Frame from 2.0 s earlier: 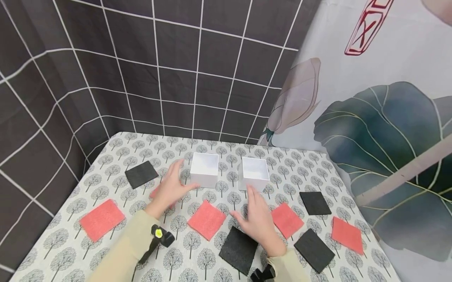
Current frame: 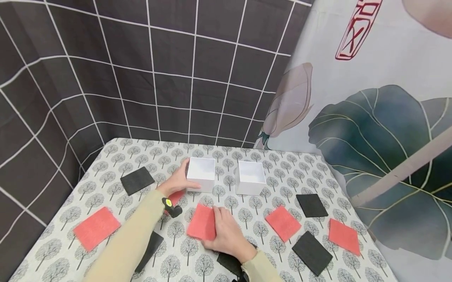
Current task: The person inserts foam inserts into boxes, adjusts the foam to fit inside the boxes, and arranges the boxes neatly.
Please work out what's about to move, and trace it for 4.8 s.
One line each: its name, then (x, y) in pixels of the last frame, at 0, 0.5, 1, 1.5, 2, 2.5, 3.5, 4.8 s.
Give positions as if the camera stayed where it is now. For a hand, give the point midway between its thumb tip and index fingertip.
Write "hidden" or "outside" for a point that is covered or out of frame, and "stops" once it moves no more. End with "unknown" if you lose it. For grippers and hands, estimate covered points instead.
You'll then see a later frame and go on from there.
red foam square: (202, 222) (205, 213) (210, 203) (214, 190) (213, 177) (210, 170) (201, 166) (200, 168)
right hand: (210, 224) (211, 216) (216, 205) (221, 193) (220, 178) (216, 170) (207, 166) (200, 166)

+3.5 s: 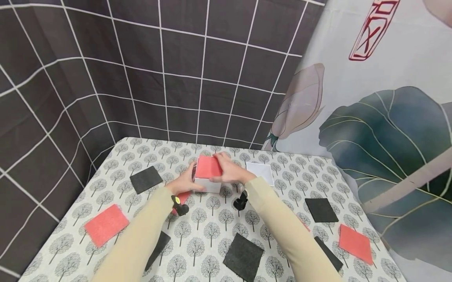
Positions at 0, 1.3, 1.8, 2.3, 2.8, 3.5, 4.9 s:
right hand: (215, 167) (208, 167) (204, 168) (205, 170) (218, 167) (216, 172) (232, 177)

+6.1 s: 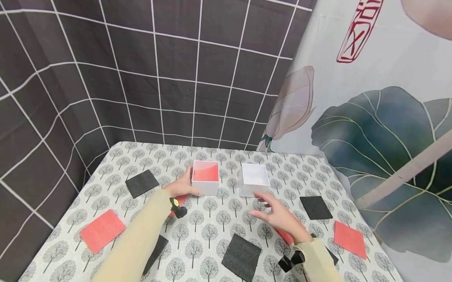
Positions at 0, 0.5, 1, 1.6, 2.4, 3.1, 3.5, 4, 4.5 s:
red foam square: (285, 234) (285, 234) (285, 234) (286, 222) (285, 219) (282, 217) (274, 215) (267, 211) (252, 206)
right hand: (255, 203) (273, 208) (283, 212) (288, 218) (290, 223) (285, 219) (278, 218) (272, 215) (259, 210)

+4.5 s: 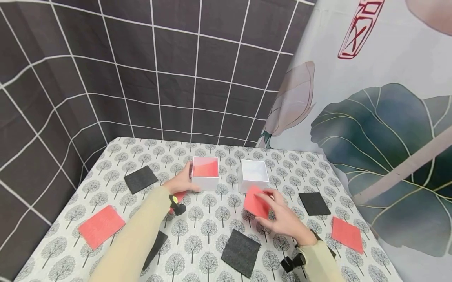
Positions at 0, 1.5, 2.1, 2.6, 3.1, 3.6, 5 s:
red foam square: (257, 203) (228, 179) (216, 171) (208, 167) (204, 166) stops
right hand: (259, 207) (229, 181) (219, 173) (211, 168) (206, 167) (205, 166) (205, 172)

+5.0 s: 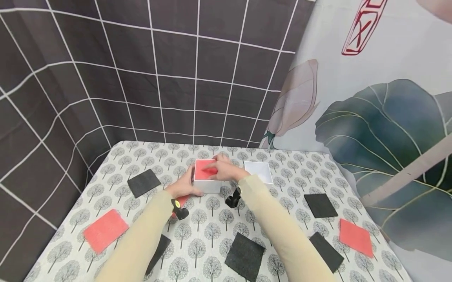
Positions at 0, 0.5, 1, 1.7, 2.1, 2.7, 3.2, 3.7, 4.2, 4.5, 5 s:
right hand: (207, 174) (209, 175) (214, 172) (218, 175) (214, 172) (218, 172) (224, 173) (231, 176) (237, 183) (245, 187) (260, 192)

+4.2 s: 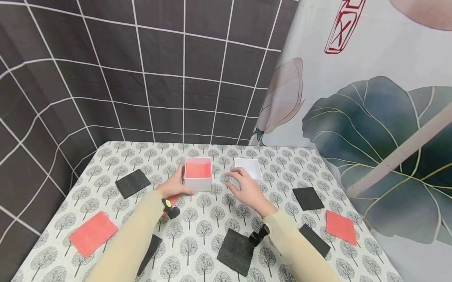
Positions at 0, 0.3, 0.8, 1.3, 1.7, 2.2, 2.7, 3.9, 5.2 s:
right hand: (228, 180) (235, 183) (250, 187) (267, 189) (288, 196) (312, 201) (331, 207) (345, 221) (348, 230)

